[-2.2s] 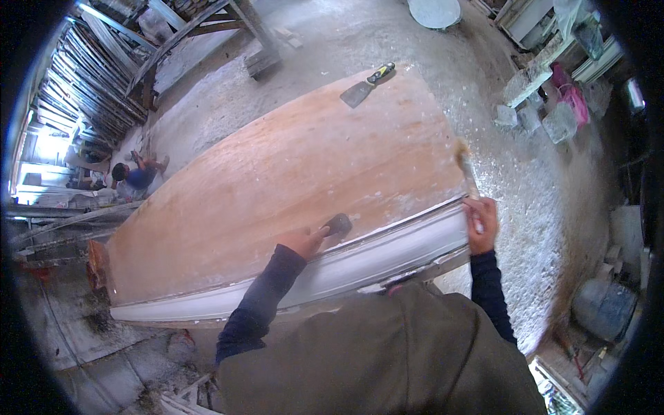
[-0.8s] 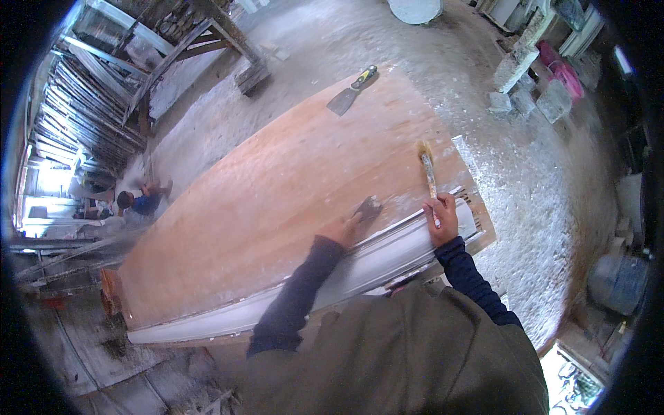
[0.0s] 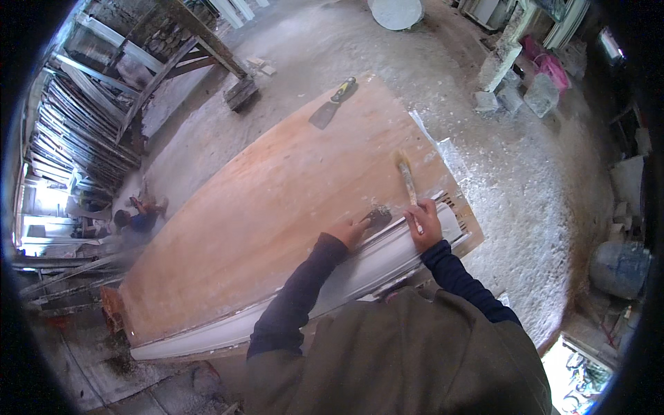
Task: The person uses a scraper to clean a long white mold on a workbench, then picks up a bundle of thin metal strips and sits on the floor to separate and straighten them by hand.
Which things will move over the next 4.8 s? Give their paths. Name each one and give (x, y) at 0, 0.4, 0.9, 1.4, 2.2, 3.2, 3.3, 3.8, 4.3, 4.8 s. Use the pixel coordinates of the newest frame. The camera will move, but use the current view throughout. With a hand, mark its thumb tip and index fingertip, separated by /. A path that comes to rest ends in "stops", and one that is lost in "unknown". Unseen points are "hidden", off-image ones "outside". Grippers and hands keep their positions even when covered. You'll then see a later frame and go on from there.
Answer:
metal scraper with plaster-stained handle: (373, 221) (375, 216) (359, 227) (352, 228) (382, 216) (278, 260) (281, 267) (278, 272) (319, 243) (393, 216)
paintbrush with red-tipped handle: (408, 184) (404, 186) (406, 184) (404, 185) (407, 186) (326, 233) (356, 218) (384, 187) (457, 166) (495, 200)
left hand: (354, 235)/(362, 223) (362, 225)/(366, 217) (351, 236)/(354, 231) (343, 238)/(351, 230) (367, 232)/(374, 219) (274, 271)/(270, 260) (275, 280)/(270, 269) (277, 286)/(271, 277) (310, 259)/(306, 249) (382, 227)/(378, 218)
right hand: (408, 215)/(409, 209) (406, 217)/(407, 211) (406, 218)/(407, 212) (406, 218)/(407, 211) (407, 217)/(408, 211) (342, 229)/(342, 224) (364, 214)/(365, 211) (393, 184)/(394, 180) (461, 168)/(463, 168) (502, 204)/(503, 204)

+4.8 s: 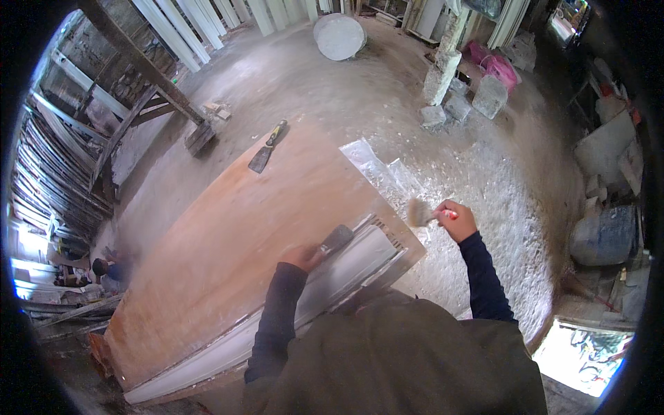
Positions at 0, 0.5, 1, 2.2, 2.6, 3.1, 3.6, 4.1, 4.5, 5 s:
metal scraper with plaster-stained handle: (331, 244) (324, 248) (312, 273) (286, 259) (284, 256) (285, 259) (274, 256) (286, 385) (312, 401) (327, 363)
paintbrush with red-tipped handle: (428, 214) (411, 234) (329, 185) (265, 207) (324, 115) (342, 143) (381, 193) (345, 333) (338, 334) (398, 295)
left hand: (321, 255)/(318, 247) (318, 262)/(313, 255) (308, 289)/(300, 279) (295, 275)/(289, 274) (294, 271)/(292, 274) (294, 273)/(290, 274) (286, 273)/(279, 271) (297, 391)/(296, 385) (324, 405)/(322, 400) (341, 368)/(337, 363)
right hand: (436, 216)/(438, 216) (423, 230)/(421, 228) (339, 177)/(341, 175) (278, 196)/(278, 189) (329, 111)/(333, 110) (358, 137)/(363, 138) (402, 201)/(407, 199) (367, 331)/(364, 324) (356, 332)/(352, 325) (420, 290)/(421, 285)

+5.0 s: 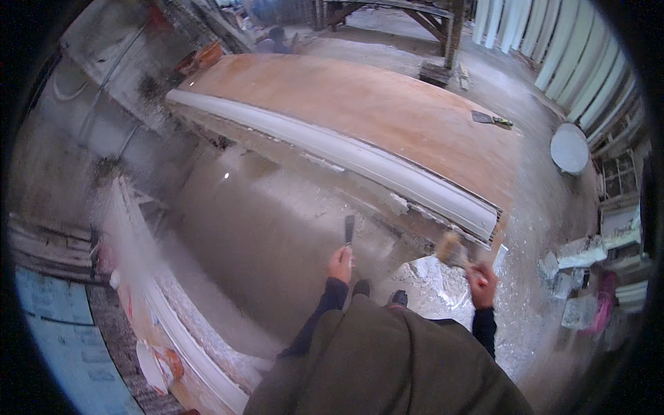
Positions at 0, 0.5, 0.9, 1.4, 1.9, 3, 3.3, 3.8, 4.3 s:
metal scraper with plaster-stained handle: (349, 237) (319, 264) (269, 259) (224, 256) (193, 224) (181, 128) (168, 156) (151, 182) (134, 195)
paintbrush with red-tipped handle: (460, 258) (512, 276) (318, 190) hidden hidden (181, 112) (172, 109) (160, 105) (131, 173)
left hand: (349, 251)/(349, 247) (325, 275)/(324, 270) (271, 267)/(274, 267) (226, 261)/(228, 260) (197, 222)/(201, 224) (179, 134)/(182, 136) (168, 158)/(168, 161) (154, 180)/(155, 184) (136, 193)/(138, 196)
right hand: (471, 274)/(475, 273) (513, 270)/(516, 270) (331, 209)/(328, 204) (255, 158)/(257, 158) (209, 133)/(214, 133) (181, 111)/(183, 111) (171, 108)/(173, 107) (160, 104)/(160, 103) (130, 168)/(131, 168)

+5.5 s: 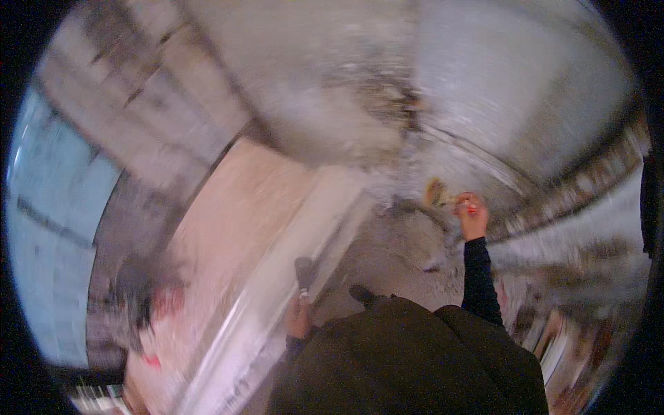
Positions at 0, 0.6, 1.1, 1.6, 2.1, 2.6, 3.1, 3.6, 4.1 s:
metal scraper with plaster-stained handle: (304, 280) (369, 334) (426, 374) (438, 381) (389, 310) (377, 209) (371, 189) (368, 201) (314, 301)
paintbrush with red-tipped handle: (445, 197) outside outside hidden hidden hidden hidden hidden outside
left hand: (306, 303)/(303, 295) (372, 336)/(375, 325) (425, 383)/(426, 370) (440, 389)/(436, 379) (331, 353)/(336, 350) (290, 340)/(288, 335) (296, 331)/(279, 344) (342, 355)/(332, 369) (375, 406)/outside
right hand: (460, 202)/(458, 201) outside outside (438, 402)/(448, 388) (388, 330)/(392, 317) (383, 218)/(391, 208) (380, 187)/(384, 177) (375, 199)/(377, 191) (324, 299)/(323, 283)

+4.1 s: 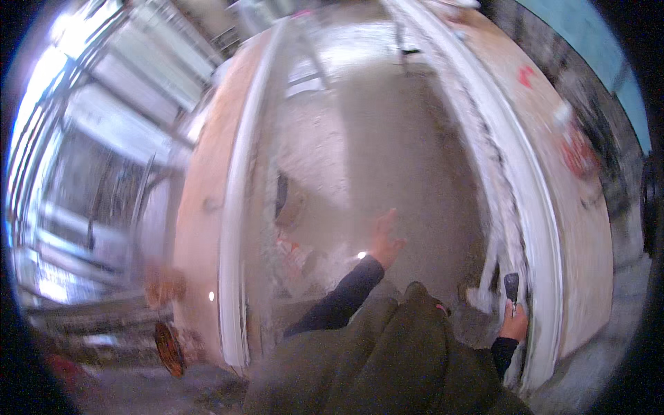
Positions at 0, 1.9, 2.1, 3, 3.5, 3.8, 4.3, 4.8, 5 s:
metal scraper with plaster-stained handle: (513, 294) (416, 138) (378, 80) (355, 29) (395, 13) (398, 15) (395, 14) stops
paintbrush with red-tipped handle: (212, 205) (199, 174) (214, 154) (249, 43) (297, 13) (345, 1) (376, 4) stops
left hand: (397, 241)/(384, 214) (205, 193)/(202, 197) (215, 182)/(208, 182) (242, 65)/(245, 67) (291, 32)/(293, 34) (338, 16)/(341, 17) (370, 13)/(374, 14) (373, 7)/(375, 8) (373, 6)/(376, 8)
right hand: (508, 304)/(513, 312) (417, 144)/(430, 150) (379, 84)/(388, 84) (355, 33)/(359, 31) (393, 15)/(397, 15) (396, 17)/(399, 17) (391, 14)/(396, 16) stops

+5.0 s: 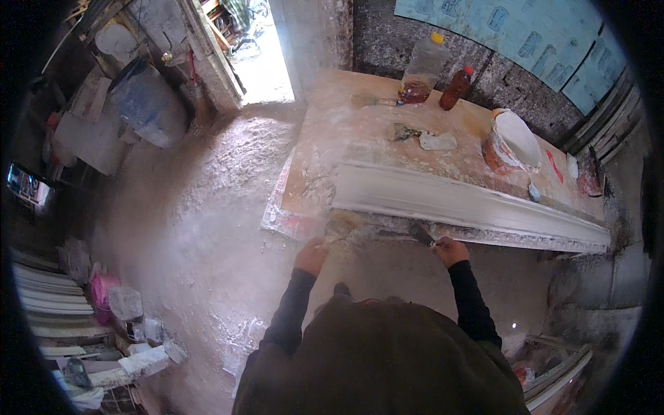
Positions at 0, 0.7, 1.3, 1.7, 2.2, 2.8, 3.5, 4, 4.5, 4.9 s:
metal scraper with plaster-stained handle: (426, 238) (374, 236) (439, 189) (441, 205) (445, 223) (444, 219) (404, 230) (408, 250) (483, 350) outside
paintbrush with red-tipped handle: (338, 228) (330, 226) (341, 155) (339, 160) (342, 161) (339, 125) (329, 129) (329, 129) hidden hidden
left hand: (326, 247)/(321, 240) (321, 245)/(316, 237) (344, 177)/(332, 173) (338, 175)/(327, 174) (342, 177)/(330, 177) (328, 136)/(320, 127) (333, 186)/(322, 187) (319, 166)/(320, 166) (385, 178)/(386, 168) (493, 220)/(494, 212)
right hand: (432, 247)/(439, 243) (390, 247)/(396, 235) (441, 205)/(451, 205) (437, 217)/(448, 220) (436, 233)/(445, 232) (431, 228)/(444, 227) (402, 243)/(411, 241) (409, 261)/(418, 261) (469, 358)/(477, 359) outside

